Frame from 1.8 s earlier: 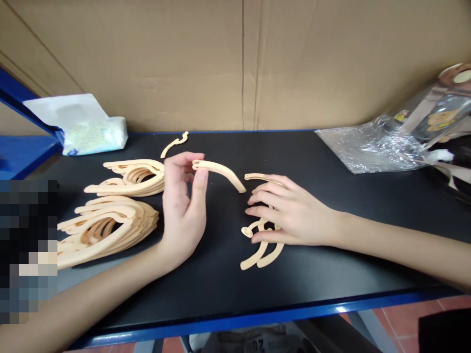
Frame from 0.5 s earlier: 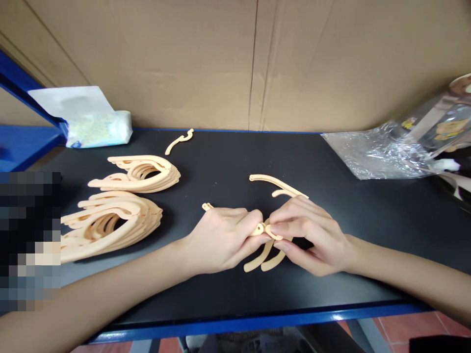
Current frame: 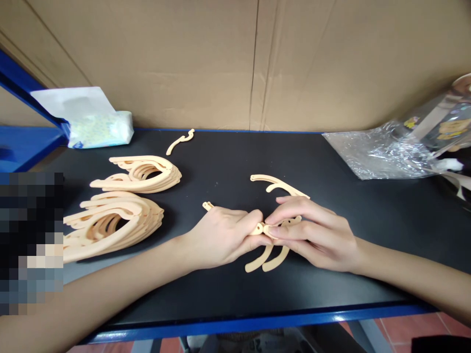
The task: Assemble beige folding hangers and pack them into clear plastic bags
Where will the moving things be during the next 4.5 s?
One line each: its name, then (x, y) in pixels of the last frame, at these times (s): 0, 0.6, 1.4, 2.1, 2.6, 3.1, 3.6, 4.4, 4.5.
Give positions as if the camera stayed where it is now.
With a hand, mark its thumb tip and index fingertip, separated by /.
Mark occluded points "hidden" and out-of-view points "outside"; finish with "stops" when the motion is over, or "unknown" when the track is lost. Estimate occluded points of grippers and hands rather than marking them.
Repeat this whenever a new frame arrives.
beige hanger inner arm: (233, 218) (235, 224) (233, 223) (227, 216) (228, 220) (230, 225) (228, 237) (234, 228) (233, 227)
beige hanger hook: (277, 201) (277, 203) (269, 175) (242, 167) (248, 163) (255, 175) (261, 186) (253, 177) (250, 177)
beige hanger inner arm: (280, 182) (280, 182) (280, 182) (285, 176) (283, 196) (281, 205) (279, 212) stops
left hand: (274, 241)/(252, 241) (277, 253)/(256, 249) (270, 221)/(267, 232) (251, 190)/(261, 186) (251, 188)/(256, 189) (255, 199)/(257, 205) (259, 212)/(264, 210) (262, 216)/(255, 214) (262, 214)/(254, 213)
right hand: (278, 239)/(271, 239) (275, 248)/(267, 243) (290, 219)/(281, 222) (292, 181)/(292, 186) (284, 197)/(292, 204) (281, 204)/(292, 208) (277, 215)/(286, 208) (278, 211)/(288, 209) (278, 209)/(289, 210)

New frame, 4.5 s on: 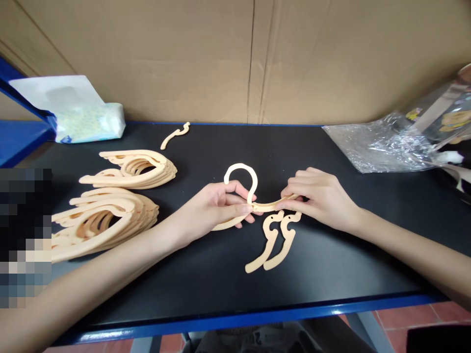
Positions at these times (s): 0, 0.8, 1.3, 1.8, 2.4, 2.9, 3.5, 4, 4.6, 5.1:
beige hanger inner arm: (230, 223) (268, 181) (275, 185) (273, 185) (274, 194) (272, 209) (274, 209) stops
beige hanger hook: (248, 171) (273, 144) (273, 145) (273, 145) (282, 150) (300, 150) (318, 145) (311, 160) (313, 160) (302, 148)
beige hanger inner arm: (276, 205) (300, 161) (301, 162) (301, 163) (315, 168) (319, 180) (332, 188) (346, 204) (346, 206) (335, 188)
notched beige hanger end piece: (269, 244) (269, 244) (269, 244) (258, 228) (244, 213) (250, 211) (250, 220) (249, 218) (245, 220) (247, 230)
left hand: (260, 209)/(252, 208) (247, 198)/(252, 195) (254, 213)/(262, 200) (263, 230)/(255, 227) (250, 203)/(252, 200) (258, 209)/(241, 220) (271, 224)/(244, 225) (269, 220)/(240, 224) (265, 216)/(233, 228) (262, 229)/(244, 230)
right hand: (277, 204)/(288, 204) (296, 155)/(311, 164) (301, 154)/(308, 161) (300, 152)/(304, 157) (277, 196)/(274, 195) (275, 210)/(270, 208) (274, 214)/(269, 212) (274, 217)/(268, 211) (275, 215)/(265, 209) (278, 218)/(284, 193)

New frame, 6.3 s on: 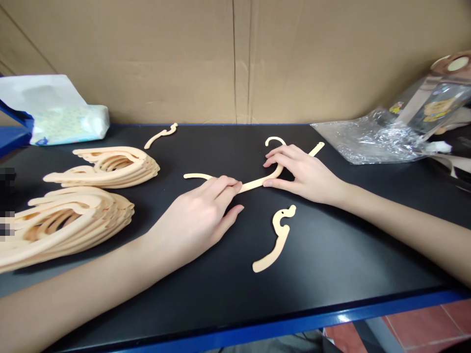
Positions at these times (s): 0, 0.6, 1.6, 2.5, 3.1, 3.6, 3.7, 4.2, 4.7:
beige hanger inner arm: (258, 182) (255, 180) (242, 180) (218, 165) (200, 167) (194, 171) (195, 171) (194, 168) (190, 171)
beige hanger hook: (278, 139) (274, 144) (256, 148) (240, 165) (220, 167) (208, 174) stops
beige hanger inner arm: (309, 156) (307, 156) (287, 161) (252, 192) (245, 181) (236, 190) (233, 190) (235, 191) (232, 198)
notched beige hanger end piece: (208, 178) (210, 171) hidden (225, 157) (210, 161) (207, 166) (209, 166) (207, 164) (203, 166)
notched beige hanger end piece: (280, 241) (280, 241) (280, 241) (280, 241) (270, 205) (272, 201) (266, 196) (266, 185) (273, 182)
left hand: (239, 205)/(240, 189) (233, 198)/(236, 186) (218, 187)/(232, 174) (238, 194)/(228, 183) (239, 204)/(242, 188) (228, 195)/(236, 185) (227, 194)/(233, 187) (224, 198)/(228, 198) (239, 204)/(240, 194)
right hand: (264, 184)/(266, 169) (267, 181)/(265, 170) (272, 177)/(260, 174) (264, 240)/(247, 203) (257, 199)/(269, 180) (262, 212)/(261, 198) (262, 201)/(263, 198) (266, 183)/(261, 183) (264, 185)/(268, 187)

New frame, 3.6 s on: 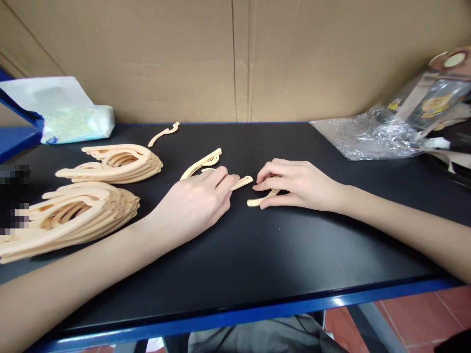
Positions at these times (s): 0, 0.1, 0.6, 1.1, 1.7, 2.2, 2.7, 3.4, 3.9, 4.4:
beige hanger inner arm: (195, 167) (196, 166) (195, 164) (192, 166) (193, 167) (192, 169) (192, 163) (192, 164) (194, 165) (186, 165)
beige hanger inner arm: (235, 185) (233, 185) (234, 186) (232, 192) (235, 202) (232, 198) (223, 190) (224, 195) (230, 200) (235, 187)
notched beige hanger end piece: (208, 162) (210, 162) (208, 160) (204, 161) (205, 161) (206, 161) (203, 158) (202, 157) (205, 159) (196, 158)
notched beige hanger end piece: (270, 195) (265, 191) (265, 180) (272, 178) (280, 185) (291, 196) (268, 170) (260, 189) (263, 196) (264, 180)
left hand: (228, 190)/(236, 181) (227, 188)/(233, 182) (224, 192)/(228, 192) (238, 197)/(240, 188) (251, 204)/(231, 211) (249, 199)/(246, 179) (236, 187)/(234, 192) (235, 194)/(235, 199) (246, 199)/(240, 195) (242, 188)/(238, 193)
right hand: (261, 205)/(260, 193) (261, 195)/(261, 193) (265, 178)/(259, 178) (262, 180)/(267, 182) (267, 185)/(261, 187) (284, 192)/(270, 190) (288, 160)/(287, 163) (258, 197)/(249, 186) (255, 203)/(258, 198) (260, 185)/(252, 179)

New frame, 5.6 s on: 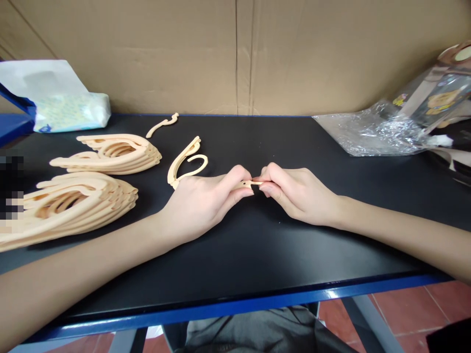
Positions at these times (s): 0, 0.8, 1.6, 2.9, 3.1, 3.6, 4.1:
beige hanger inner arm: (179, 160) (184, 158) (196, 150) (225, 189) (221, 182) (224, 181) (234, 206)
beige hanger hook: (202, 159) (208, 159) hidden (240, 172) (235, 166) (237, 166) (247, 185)
beige hanger inner arm: (239, 184) (236, 193) (243, 186) (268, 187) (265, 182) (262, 173) (259, 182)
notched beige hanger end piece: (189, 152) (196, 151) (203, 145) hidden hidden hidden hidden
notched beige hanger end piece: (260, 183) (264, 195) (296, 163) (269, 154) (266, 167) (268, 165) hidden
left hand: (252, 188)/(243, 186) (253, 196)/(246, 193) (226, 169)/(233, 161) (249, 199)/(238, 165) (243, 188)/(232, 160) (242, 190)/(233, 161) (254, 220)/(248, 180)
right hand: (263, 186)/(265, 190) (258, 202)/(270, 201) (273, 179)/(267, 182) (275, 159)/(277, 159) (284, 158)/(270, 162) (278, 164)/(265, 164) (263, 179)/(265, 168)

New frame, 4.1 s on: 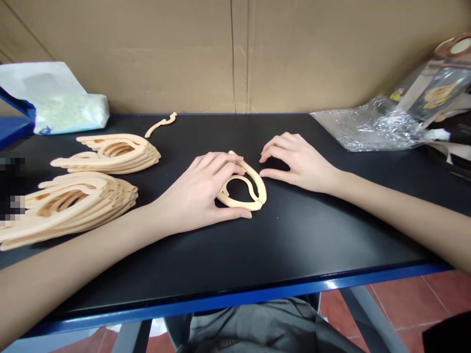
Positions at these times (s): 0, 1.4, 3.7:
beige hanger inner arm: (232, 203) (239, 156) hidden
beige hanger hook: (245, 181) (239, 164) hidden
beige hanger inner arm: (256, 178) (248, 186) hidden
left hand: (252, 216)/(246, 177) (243, 194)/(242, 160) unknown
right hand: (261, 176)/(262, 165) (264, 168)/(260, 168) (259, 170)/(252, 180)

